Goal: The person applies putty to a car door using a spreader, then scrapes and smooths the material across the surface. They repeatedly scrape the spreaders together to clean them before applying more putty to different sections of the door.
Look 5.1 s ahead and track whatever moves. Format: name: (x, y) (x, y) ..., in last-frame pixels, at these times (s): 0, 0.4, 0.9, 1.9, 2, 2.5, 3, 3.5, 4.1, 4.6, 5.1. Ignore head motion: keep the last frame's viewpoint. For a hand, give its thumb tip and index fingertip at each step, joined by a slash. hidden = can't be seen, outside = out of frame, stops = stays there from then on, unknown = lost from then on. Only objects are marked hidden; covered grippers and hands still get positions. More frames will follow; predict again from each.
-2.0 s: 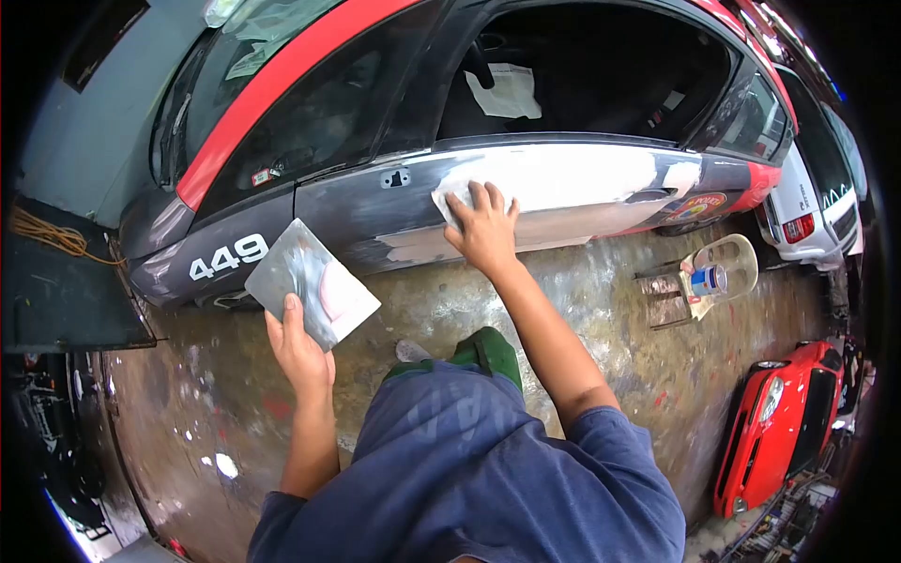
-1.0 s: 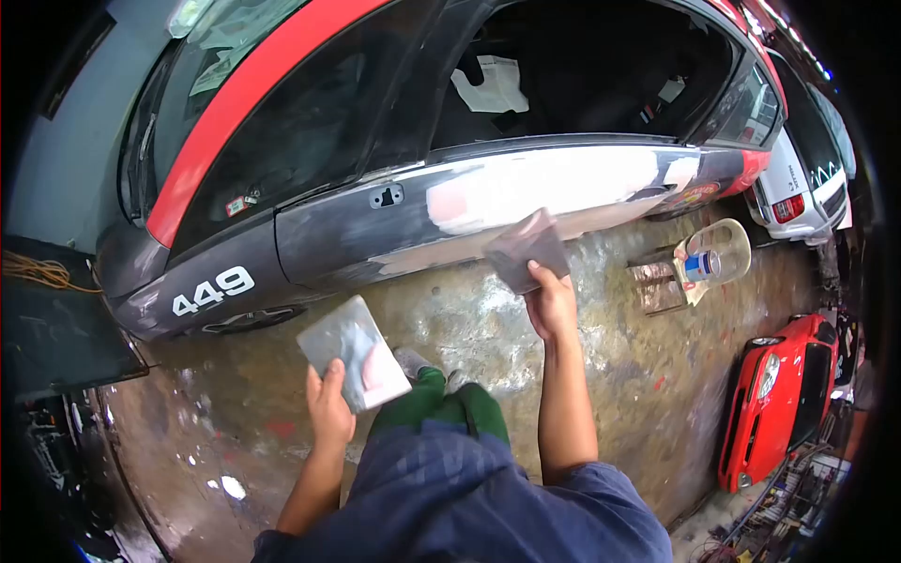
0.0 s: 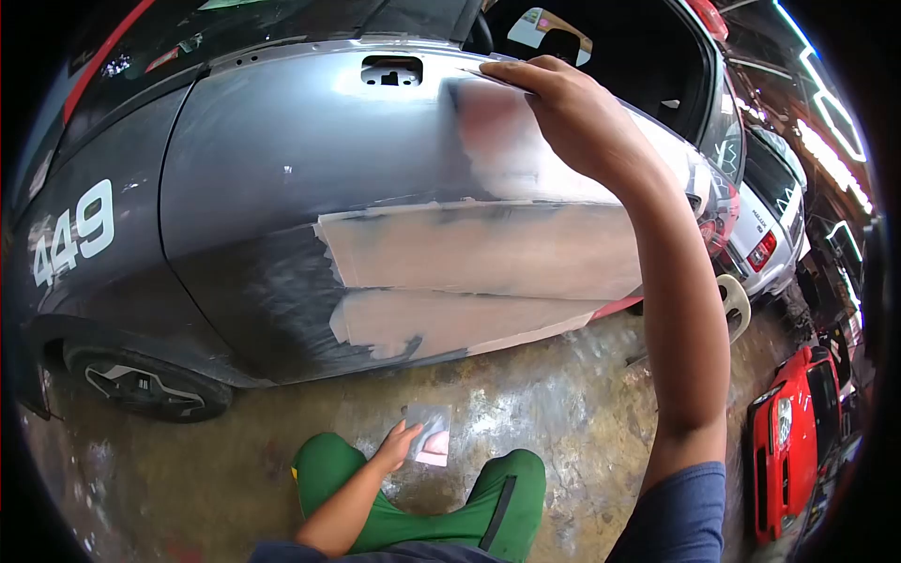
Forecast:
metal spreader with pink putty blob: (428, 434) (429, 424) (430, 425) (425, 424) (425, 425) (425, 424) (430, 394) (459, 385) (430, 367) (416, 437) (408, 432)
flat metal putty spreader: (500, 77) (484, 82) (484, 213) (487, 74) (486, 74) (476, 204) (510, 393) (547, 412) (545, 379) (555, 83) (541, 81)
left hand: (421, 425)/(423, 419) (422, 416)/(428, 412) (423, 416)/(429, 412) (417, 417)/(424, 413) (418, 418)/(425, 413) (419, 416)/(425, 412) (409, 386)/(424, 372) (440, 388)/(442, 371) (420, 389)/(414, 361) (406, 437)/(405, 432) (399, 432)/(399, 428)
right hand: (545, 91)/(490, 64) (523, 97)/(467, 67) (512, 240)/(472, 200) (526, 85)/(475, 62) (524, 87)/(473, 63) (511, 234)/(464, 191) (509, 414)/(506, 383) (545, 433)/(534, 413) (564, 402)/(542, 377) (593, 105)/(542, 70) (579, 97)/(533, 70)

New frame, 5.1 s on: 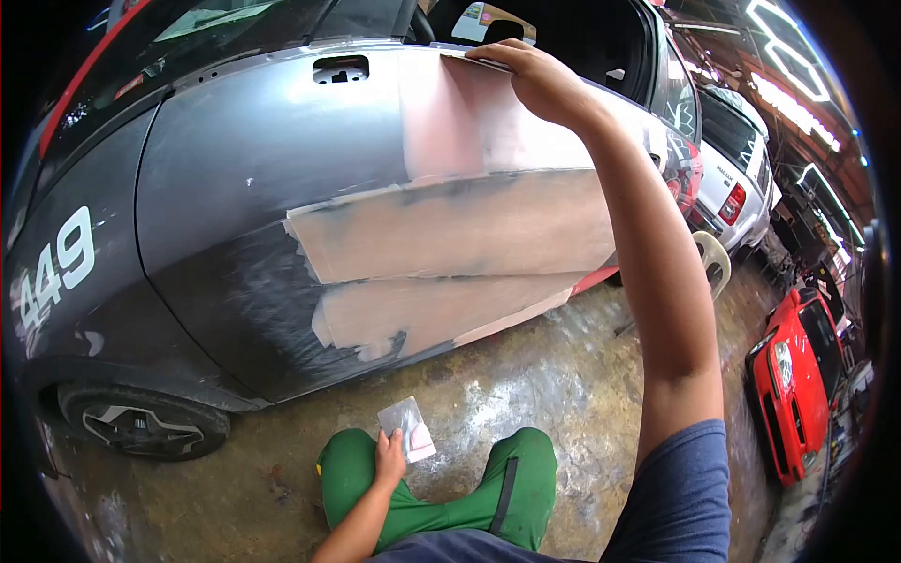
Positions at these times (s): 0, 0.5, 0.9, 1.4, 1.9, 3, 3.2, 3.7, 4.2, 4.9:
metal spreader with pink putty blob: (407, 429) (403, 430) (432, 375) (450, 334) (426, 334) (421, 441) (421, 440) (421, 431) (486, 359) (519, 298)
flat metal putty spreader: (479, 61) (491, 192) (514, 346) (541, 365) (535, 333) (512, 68) (516, 98) (541, 246) (535, 381) (561, 342)
left hand: (398, 430)/(397, 427) (391, 429)/(393, 427) (413, 370)/(416, 351) (435, 346)/(436, 333) (412, 358)/(408, 332) (414, 441)/(409, 437) (412, 440)/(408, 437) (407, 432)/(407, 425) (474, 354)/(471, 343) (519, 320)/(508, 297)
right hand: (517, 69)/(470, 51) (513, 208)/(481, 179) (518, 373)/(507, 336) (542, 392)/(530, 373) (555, 354)/(531, 330) (543, 79)/(506, 60) (549, 107)/(513, 89) (549, 268)/(533, 240) (535, 408)/(530, 377) (570, 361)/(557, 345)

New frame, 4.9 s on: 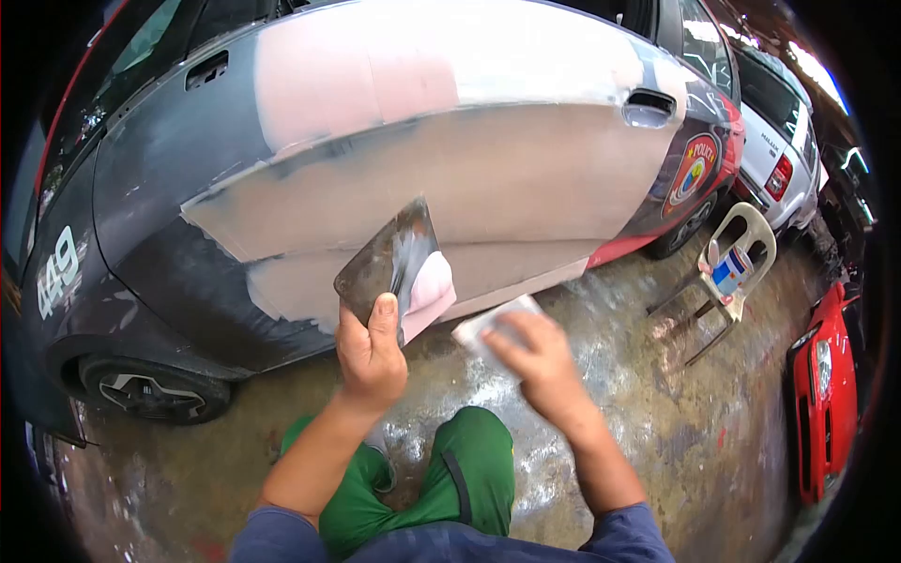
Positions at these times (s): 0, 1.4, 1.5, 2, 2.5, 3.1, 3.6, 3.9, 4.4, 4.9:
metal spreader with pink putty blob: (397, 273) (425, 304) (427, 305) (439, 309) (436, 310) (435, 306) (462, 316) (460, 302) (445, 302) (424, 304)
flat metal putty spreader: (497, 329) (470, 121) (481, 138) outside (476, 23) (517, 238) (533, 355) (506, 341) (554, 199) outside
left hand: (388, 301)/(386, 272) (412, 305)/(418, 297) (414, 308)/(419, 300) (426, 312)/(430, 296) (424, 310)/(427, 298) (413, 299)/(422, 289) (440, 308)/(448, 297) (446, 316)/(452, 297) (428, 309)/(433, 294) (410, 307)/(416, 294)
right hand: (512, 356)/(487, 334) (495, 141)/(458, 110) (502, 163)/(465, 132) (520, 4)/outside (510, 28)/(471, 13) (522, 264)/(512, 225) (540, 378)/(523, 352) (504, 372)/(487, 347) (592, 227)/(553, 179) (556, 7)/outside

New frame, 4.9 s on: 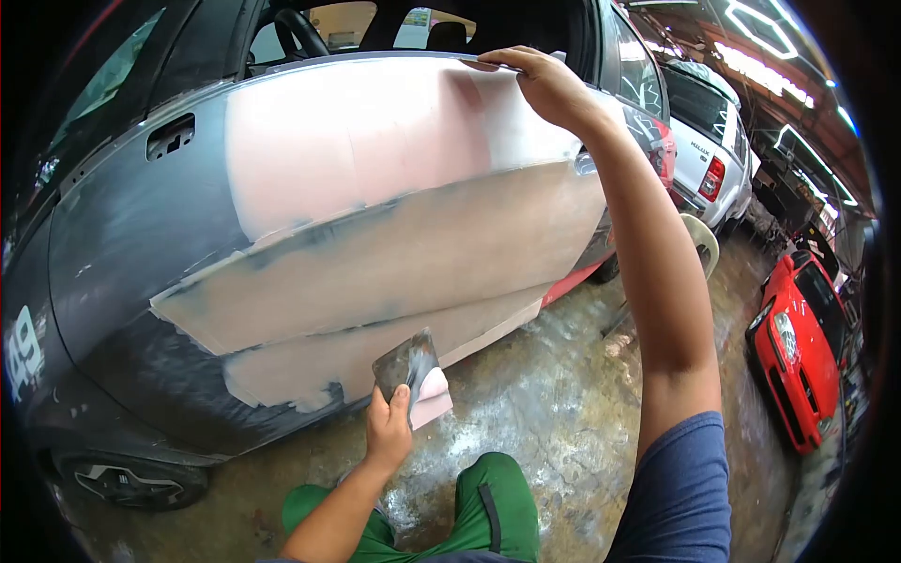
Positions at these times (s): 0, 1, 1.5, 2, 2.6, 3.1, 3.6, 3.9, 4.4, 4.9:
metal spreader with pink putty blob: (412, 380) (414, 382) (413, 382) (414, 383) (423, 377) (465, 385) (486, 381) (457, 370) (422, 373) (416, 372)
flat metal putty spreader: (490, 65) (532, 161) (483, 69) (489, 124) (515, 317) (533, 411) (504, 432) (580, 297) (535, 74) (529, 114)
left hand: (400, 386)/(401, 371) (402, 389)/(403, 374) (401, 387)/(399, 373) (404, 389)/(403, 374) (398, 377)/(405, 370) (445, 384)/(449, 369) (476, 392)/(477, 377) (446, 376)/(444, 360) (411, 378)/(410, 365) (404, 375)/(403, 361)
right hand: (525, 73)/(483, 57) (558, 170)/(527, 147) (518, 77)/(483, 60) (519, 132)/(488, 112) (527, 341)/(516, 303) (544, 431)/(529, 406) (520, 452)/(495, 436) (598, 323)/(579, 282) (556, 78)/(525, 64) (559, 123)/(527, 102)

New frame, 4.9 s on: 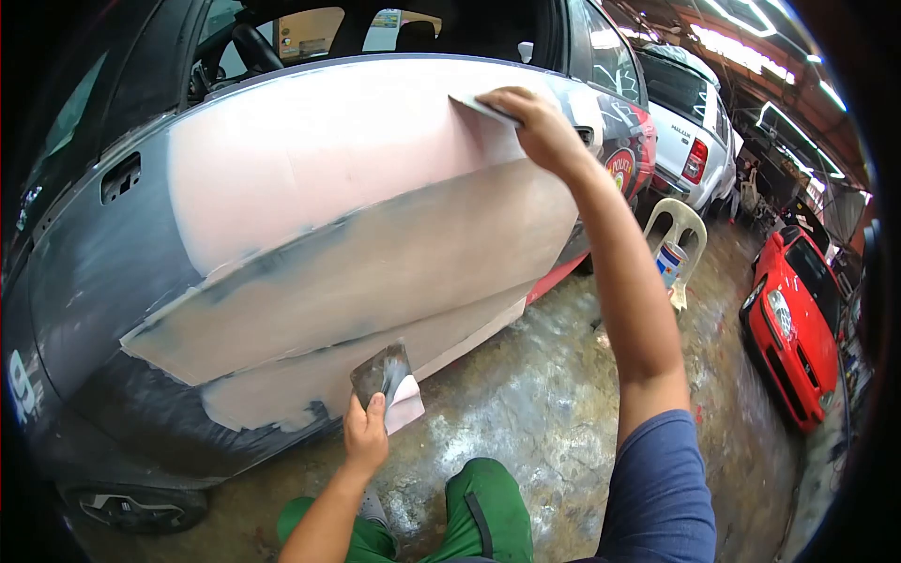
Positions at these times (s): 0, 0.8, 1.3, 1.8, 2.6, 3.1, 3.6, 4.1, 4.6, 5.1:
metal spreader with pink putty blob: (389, 390) (397, 390) (379, 391) (390, 390) (384, 391) (414, 388) (449, 403) (456, 402) (467, 397) (511, 394)
flat metal putty spreader: (487, 110) (498, 69) (500, 132) (541, 130) (523, 137) (516, 344) (507, 432) (471, 438) (496, 444) (562, 462)
left hand: (376, 394)/(376, 379) (386, 395)/(385, 382) (368, 397)/(367, 384) (380, 398)/(381, 385) (373, 397)/(374, 387) (394, 389)/(399, 378) (433, 397)/(438, 387) (449, 409)/(448, 397) (452, 385)/(460, 380) (495, 378)/(501, 379)
right hand: (521, 117)/(483, 97) (527, 77)/(497, 60) (529, 142)/(502, 120) (561, 139)/(533, 109) (551, 149)/(525, 125) (514, 364)/(515, 334) (518, 447)/(497, 425) (481, 459)/(461, 444) (497, 467)/(486, 454) (574, 473)/(558, 448)

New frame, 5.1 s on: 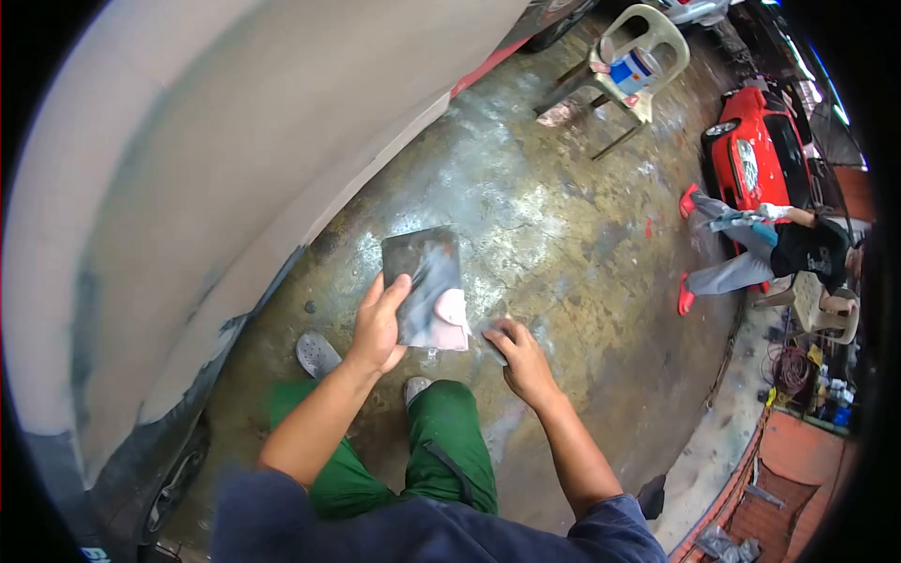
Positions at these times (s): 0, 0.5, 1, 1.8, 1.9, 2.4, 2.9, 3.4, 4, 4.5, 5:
metal spreader with pink putty blob: (425, 289) hidden hidden hidden hidden hidden (481, 454) (482, 460) (478, 458) (487, 463) (488, 457)
flat metal putty spreader: (496, 342) hidden hidden hidden hidden hidden hidden hidden outside hidden hidden

